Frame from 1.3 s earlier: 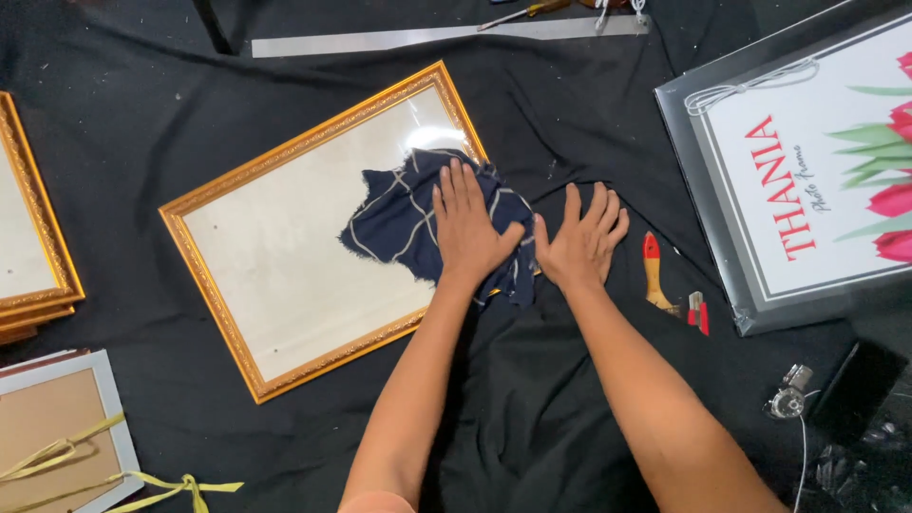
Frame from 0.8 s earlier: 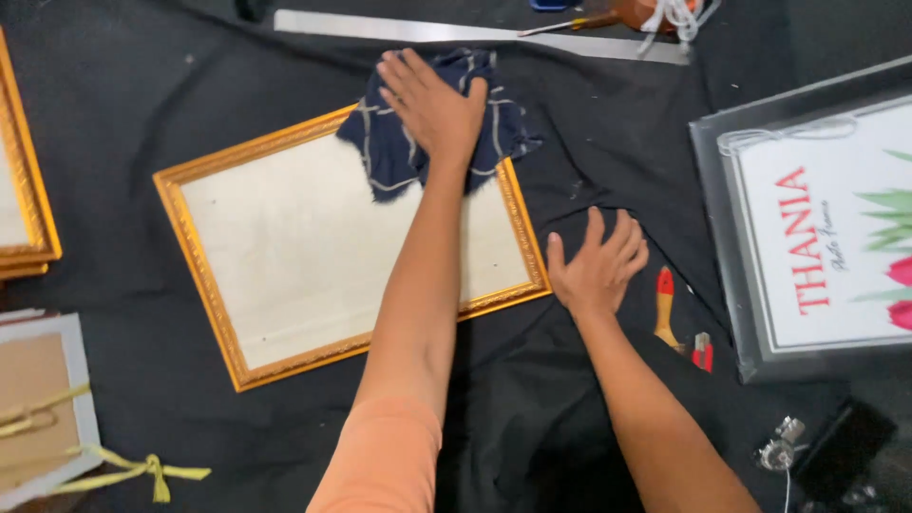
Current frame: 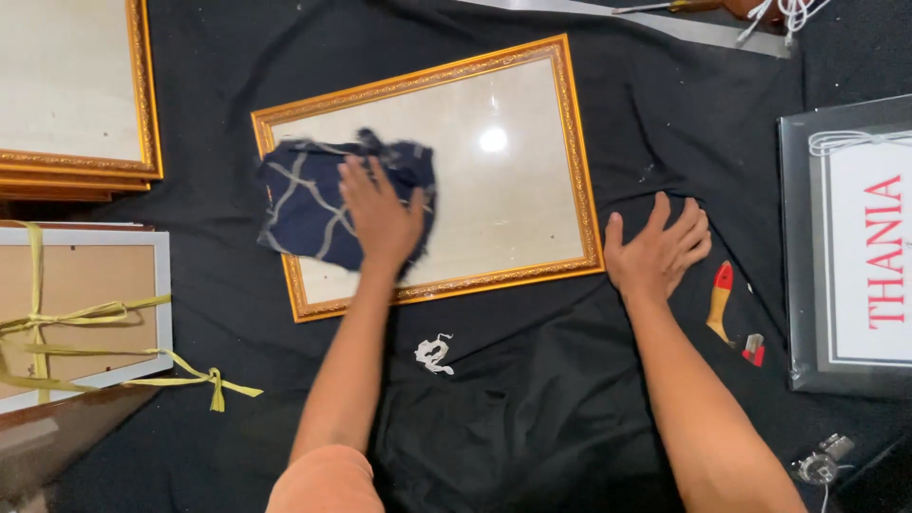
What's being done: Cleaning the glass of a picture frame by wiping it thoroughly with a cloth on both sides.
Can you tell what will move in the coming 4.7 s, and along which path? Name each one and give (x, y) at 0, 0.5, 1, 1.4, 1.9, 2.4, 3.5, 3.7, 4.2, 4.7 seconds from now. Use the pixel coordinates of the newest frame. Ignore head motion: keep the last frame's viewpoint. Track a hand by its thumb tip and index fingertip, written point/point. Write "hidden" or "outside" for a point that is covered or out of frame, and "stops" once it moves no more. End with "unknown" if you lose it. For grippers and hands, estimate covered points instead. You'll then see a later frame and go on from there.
navy checked cloth: (345, 202) (479, 249) (455, 258) (514, 221) (339, 229) (528, 151) (532, 135) (535, 194) (383, 275) (327, 201)
left hand: (421, 193)/(374, 158) (486, 279)/(467, 226) (529, 267)/(489, 218) (527, 230)/(502, 174) (392, 193)/(343, 191) (531, 142)/(505, 102) (584, 149)/(570, 106) (602, 242)/(590, 194) (391, 285)/(350, 254) (348, 169)/(293, 151)
right hand: (621, 212)/(663, 195) (618, 214)/(659, 197) (622, 217)/(664, 197) (634, 214)/(665, 192) (622, 215)/(661, 198) (624, 222)/(667, 201) (630, 219)/(670, 199) (636, 219)/(669, 203) (640, 223)/(670, 206) (622, 214)/(653, 194)

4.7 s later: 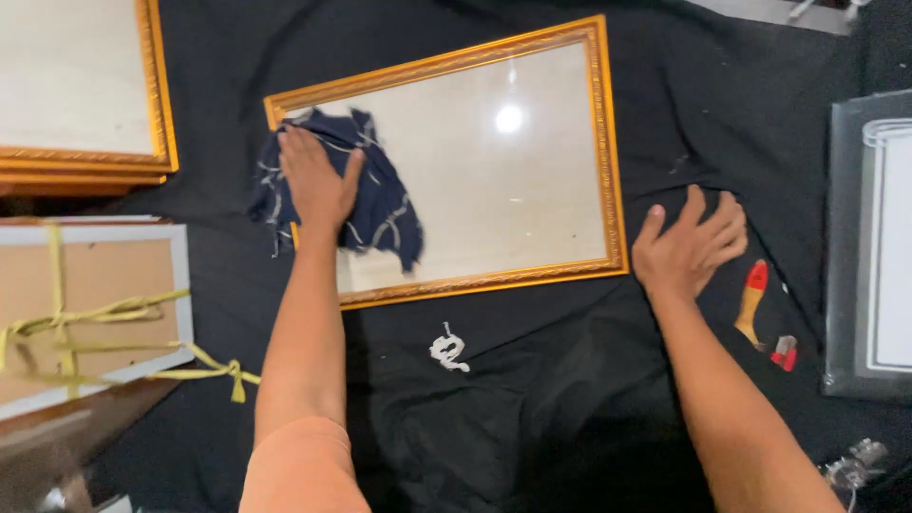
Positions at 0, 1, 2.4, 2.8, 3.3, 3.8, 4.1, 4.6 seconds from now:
navy checked cloth: (339, 188) (370, 237) (549, 183) (510, 124) (359, 160) (576, 124) (523, 270) (391, 347)
left hand: (361, 155)/(303, 134) (383, 224)/(338, 201) (625, 196)/(588, 146) (515, 125)/(491, 70) (397, 124)/(345, 118) (654, 171)/(631, 115) (532, 294)/(506, 247) (444, 392)/(441, 360)
right hand: (657, 213)/(694, 193) (679, 212)/(714, 195) (686, 211)/(719, 193) (682, 219)/(722, 197) (676, 223)/(720, 199) (689, 219)/(734, 194) (695, 217)/(735, 198) (446, 371)/(421, 331)

